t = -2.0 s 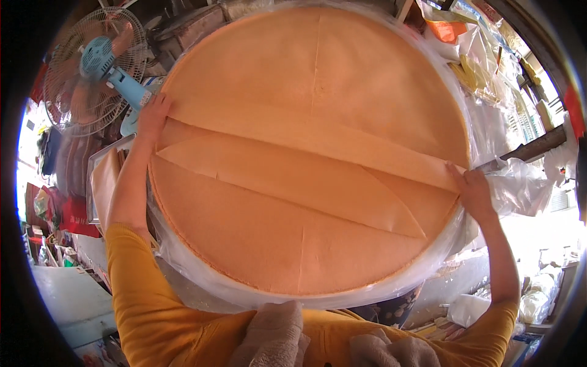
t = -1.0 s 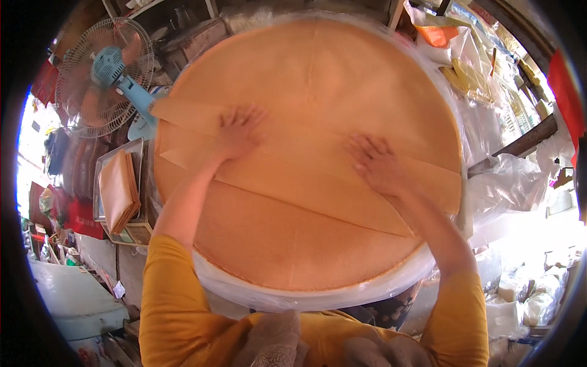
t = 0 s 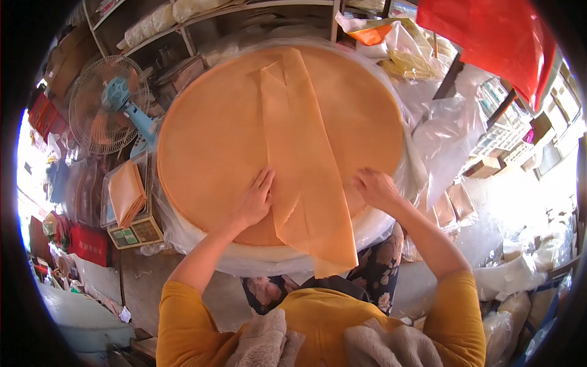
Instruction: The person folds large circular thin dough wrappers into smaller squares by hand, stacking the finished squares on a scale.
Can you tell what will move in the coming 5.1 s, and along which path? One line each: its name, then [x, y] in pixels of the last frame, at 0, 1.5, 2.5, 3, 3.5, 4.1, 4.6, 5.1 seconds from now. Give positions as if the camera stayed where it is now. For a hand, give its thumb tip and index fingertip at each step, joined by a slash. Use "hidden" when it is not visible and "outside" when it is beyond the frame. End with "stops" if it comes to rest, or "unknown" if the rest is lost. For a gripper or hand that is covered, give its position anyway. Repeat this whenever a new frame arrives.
thin orange dough wrapper: [305, 165] [303, 146] [302, 151] [306, 150] [303, 151] [309, 133] [315, 170] [310, 164]
left hand: [268, 195]/[271, 171] [278, 195]/[269, 193] [280, 198]/[273, 199] [299, 197]/[286, 174] [271, 134]/[268, 132] [276, 125]/[277, 124] [270, 149]/[269, 138] [302, 204]/[294, 178]
right hand: [351, 190]/[353, 185] [324, 157]/[329, 160] [328, 151]/[332, 144] [326, 160]/[333, 147] [332, 120]/[338, 116] [334, 121]/[333, 118] [349, 121]/[349, 119] [338, 173]/[348, 154]

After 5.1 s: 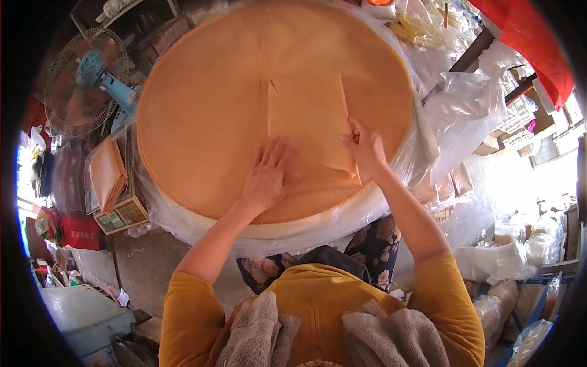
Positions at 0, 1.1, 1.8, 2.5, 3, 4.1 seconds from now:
thin orange dough wrapper: [308, 128] [304, 167] [301, 139] [296, 138] [294, 144] [179, 202]
left hand: [299, 174]/[290, 144] [266, 189]/[270, 171] [281, 147]/[254, 126] [303, 149]/[286, 124] [304, 154]/[287, 130] [216, 215]/[193, 188]
right hand: [340, 139]/[351, 118] [352, 167]/[346, 161] [339, 139]/[351, 143] [341, 139]/[346, 130] [305, 128]/[298, 109] [262, 158]/[260, 154]

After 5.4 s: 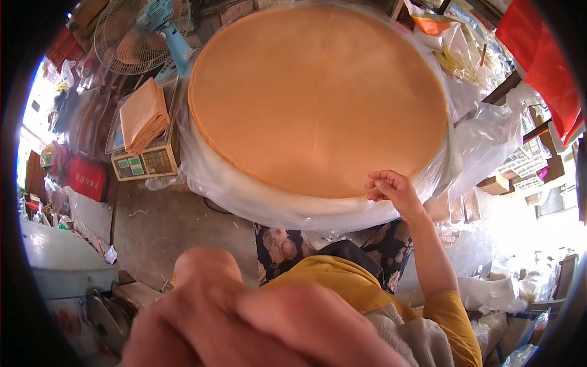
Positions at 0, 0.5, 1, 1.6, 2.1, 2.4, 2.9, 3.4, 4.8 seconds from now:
thin orange dough wrapper: [318, 96] [318, 96] [318, 96] [318, 96] [318, 96] [318, 96] [318, 96] [318, 96] [306, 8]
left hand: outside outside [271, 347]/[271, 308] [280, 190]/[275, 192] [275, 198]/[272, 200] [276, 199]/[274, 200] [276, 200]/[274, 201] [277, 200]/[274, 202] [273, 166]/[261, 145]
right hand: [377, 181]/[370, 176] [383, 184]/[375, 184] [372, 182]/[367, 178] [314, 190]/[315, 189] [305, 191]/[307, 190] [298, 188]/[302, 184] [291, 189]/[292, 182] [289, 186]/[291, 184] outside

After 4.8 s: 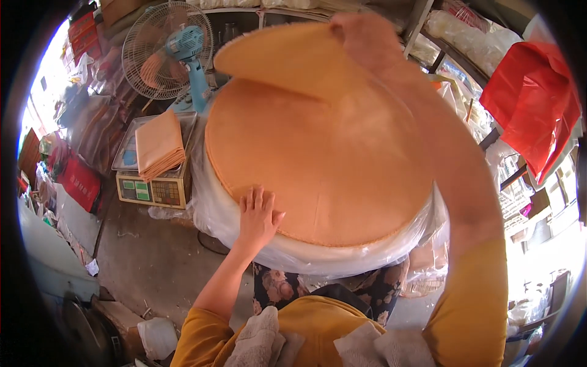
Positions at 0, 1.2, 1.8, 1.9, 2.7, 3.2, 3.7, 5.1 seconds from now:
thin orange dough wrapper: [326, 73] [322, 139] [321, 138] [324, 138] [320, 160] [319, 175] [316, 168] [343, 182]
left hand: [282, 214]/[274, 195] [274, 192]/[276, 175] [311, 172]/[302, 153] [310, 173]/[302, 154] [263, 115]/[267, 102] [245, 105]/[248, 97] [248, 109]/[250, 104] [312, 185]/[323, 169]
right hand: [342, 41]/[338, 36] [378, 200]/[379, 197] [373, 178]/[377, 178] [364, 183]/[365, 177] [408, 158]/[408, 152] [426, 167]/[423, 160] [417, 186]/[406, 171] [391, 214]/[395, 210]

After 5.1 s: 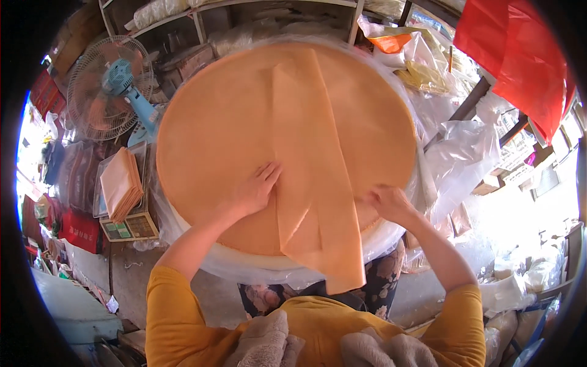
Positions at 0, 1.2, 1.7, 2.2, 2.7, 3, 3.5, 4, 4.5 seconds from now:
thin orange dough wrapper: [312, 170] [320, 164] [307, 159] [326, 149] [317, 162] [305, 159] [319, 151] [319, 148] [309, 146]
left hand: [269, 186]/[278, 166] [289, 198]/[283, 197] [286, 201]/[288, 193] [293, 195]/[296, 195] [294, 206]/[285, 189] [308, 215]/[299, 187] [320, 213]/[314, 186] [323, 199]/[319, 175] [299, 193]/[293, 170]
right hand: [367, 201]/[371, 195] [346, 184]/[353, 185] [343, 164]/[353, 158] [360, 152]/[363, 143] [340, 170]/[344, 154] [326, 166]/[331, 151] [318, 166]/[327, 148] [316, 164]/[322, 147] [312, 167]/[319, 150]

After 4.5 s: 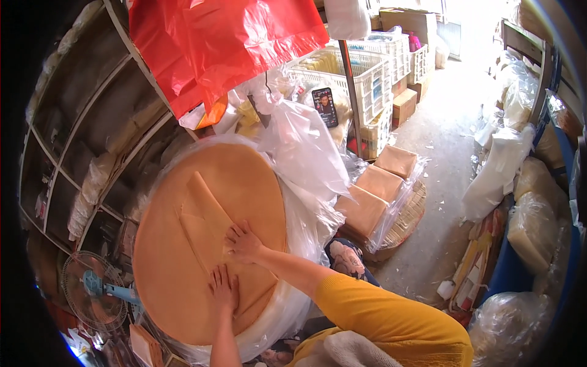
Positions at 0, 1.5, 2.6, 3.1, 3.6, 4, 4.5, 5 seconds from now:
thin orange dough wrapper: [216, 243] [243, 252] [230, 260] [233, 266] [239, 267] [235, 261] stops
left hand: [235, 278]/[222, 266] [199, 252]/[198, 247] [256, 299]/[235, 279] [237, 311]/[240, 294] [238, 307]/[228, 290] [223, 288]/[225, 293] [223, 279]/[223, 283] [233, 267]/[216, 259]
right hand: [231, 253]/[227, 238] [233, 207]/[229, 205] [249, 254]/[243, 243] [270, 264]/[251, 263] [271, 264]/[256, 262] [261, 253]/[263, 250] [251, 238]/[258, 233] [235, 255]/[227, 241]

